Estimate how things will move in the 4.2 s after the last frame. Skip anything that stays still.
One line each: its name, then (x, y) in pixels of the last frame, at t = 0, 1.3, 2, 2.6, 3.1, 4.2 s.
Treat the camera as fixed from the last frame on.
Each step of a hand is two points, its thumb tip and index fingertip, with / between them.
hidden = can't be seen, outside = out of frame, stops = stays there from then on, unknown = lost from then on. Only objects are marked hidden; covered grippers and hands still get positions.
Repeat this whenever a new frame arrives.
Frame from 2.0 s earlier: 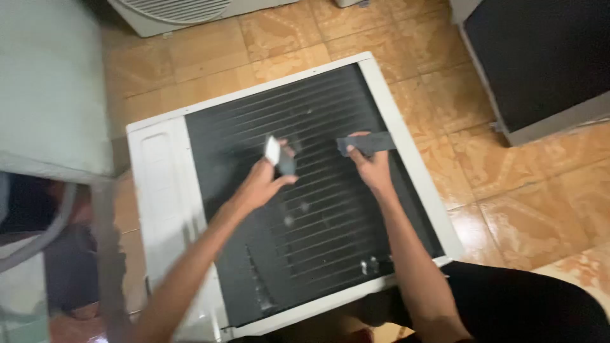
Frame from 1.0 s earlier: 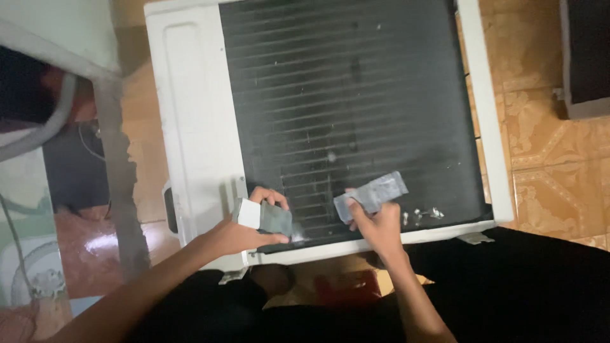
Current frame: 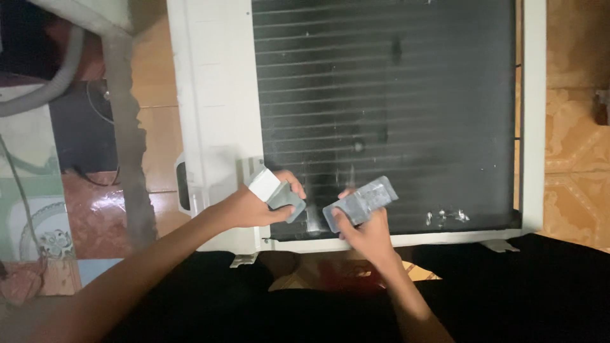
gray metal plate: (360, 203) (334, 207) stops
right hand: (337, 213)/(337, 200) (317, 219)/(313, 206) (321, 220)/(316, 206) (319, 222)/(315, 209) stops

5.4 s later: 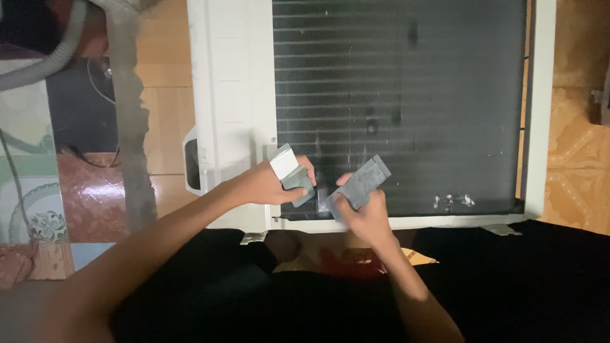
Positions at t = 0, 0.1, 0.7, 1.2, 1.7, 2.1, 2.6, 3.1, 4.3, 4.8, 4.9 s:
gray metal plate: (359, 185) (361, 185) (353, 186) (347, 190) (347, 192) (347, 192) (344, 191) (345, 188) (348, 185) stops
left hand: (304, 193)/(309, 180) (304, 193)/(310, 179) (309, 219)/(309, 180) (308, 206)/(308, 178) (307, 204)/(308, 178) (307, 206)/(309, 177) (307, 204)/(308, 177) (307, 199)/(308, 173) stops
right hand: (340, 200)/(339, 185) (341, 200)/(340, 186) (333, 202)/(333, 187) (329, 202)/(327, 190) (330, 206)/(327, 193) (328, 210)/(325, 194) (327, 206)/(324, 194) (329, 203)/(326, 190) (330, 198)/(329, 186) (332, 195)/(330, 184) (331, 193)/(329, 185)

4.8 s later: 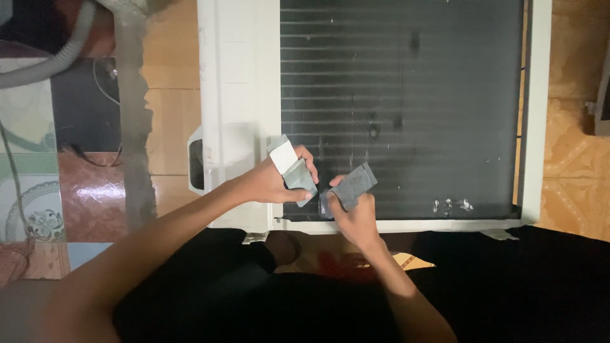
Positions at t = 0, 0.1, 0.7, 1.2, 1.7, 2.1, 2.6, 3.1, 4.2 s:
left hand: (309, 198)/(309, 172) (309, 198)/(310, 173) (310, 194)/(307, 168) (309, 191)/(306, 166) (309, 185)/(306, 161) stops
right hand: (334, 197)/(332, 187) (333, 195)/(331, 187) (333, 191)/(333, 183) (338, 190)/(339, 181) (333, 193)/(335, 182) (330, 193)/(333, 182) (332, 188)/(332, 179) (326, 189)/(328, 186) (328, 184)/(331, 178)

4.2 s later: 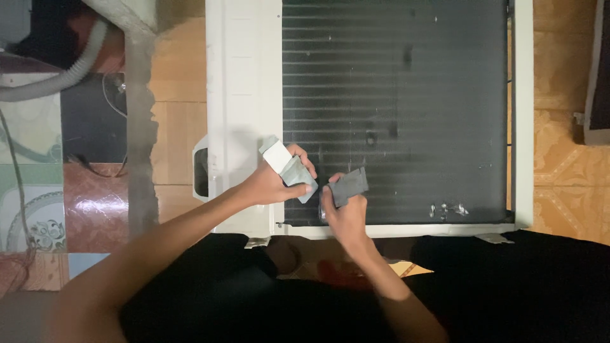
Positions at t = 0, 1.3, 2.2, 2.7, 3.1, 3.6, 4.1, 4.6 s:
bent metal plate with white patch: (288, 168) (282, 161) (281, 162) (299, 183) (320, 200) (318, 205) (316, 200) (316, 200)
gray metal plate: (347, 187) (339, 193) (360, 182) (428, 192) (401, 211) (407, 186) (395, 190) (394, 190)
left hand: (308, 190)/(304, 167) (303, 176)/(301, 159) (303, 176)/(301, 160) (316, 191)/(317, 179) (340, 224)/(333, 198) (340, 231)/(334, 196) (335, 227)/(327, 188) (337, 226)/(329, 188)
right hand: (326, 189)/(329, 183) (319, 190)/(318, 189) (337, 181)/(342, 176) (403, 181)/(422, 179) (372, 217)/(390, 203) (387, 188)/(391, 203) (374, 193)/(380, 205) (376, 189)/(376, 202)

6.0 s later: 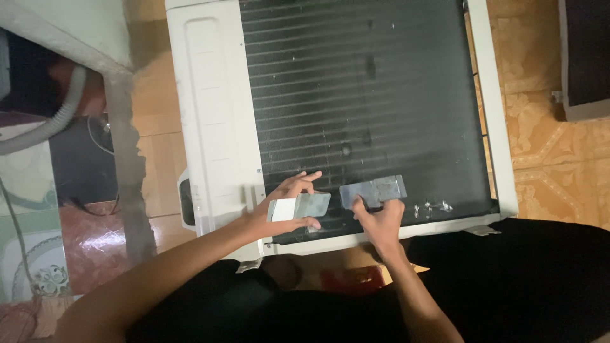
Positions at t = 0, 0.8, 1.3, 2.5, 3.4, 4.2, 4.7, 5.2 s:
right hand: (357, 196)/(362, 210) (355, 197)/(368, 211) (350, 199)/(359, 208) (357, 189)/(360, 175) (351, 189)/(351, 186) (362, 186)/(364, 186) (351, 189)/(348, 191) (352, 186)/(347, 187)

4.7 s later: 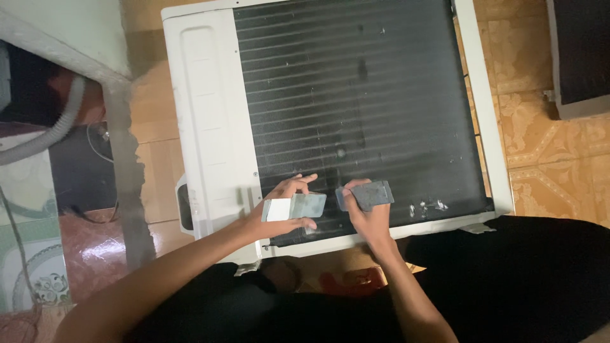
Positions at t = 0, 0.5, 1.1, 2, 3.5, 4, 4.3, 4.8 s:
bent metal plate with white patch: (294, 207) (293, 206) (294, 206) (295, 205) (296, 205) (297, 205) (296, 205) (278, 188)
gray metal plate: (366, 194) (364, 194) (365, 193) (361, 174) (360, 191) (374, 186) (378, 186) (381, 175)
left hand: (319, 226)/(307, 195) (318, 224)/(307, 193) (319, 225)/(308, 194) (320, 223)/(309, 191) (321, 224)/(310, 191) (321, 225)/(308, 193) (320, 225)/(308, 194) (301, 190)/(285, 172)
right hand: (348, 191)/(345, 193) (349, 188)/(344, 189) (349, 191)/(344, 193) (343, 173)/(340, 174) (343, 187)/(343, 184) (353, 187)/(360, 181) (355, 183)/(363, 177) (352, 176)/(366, 159)

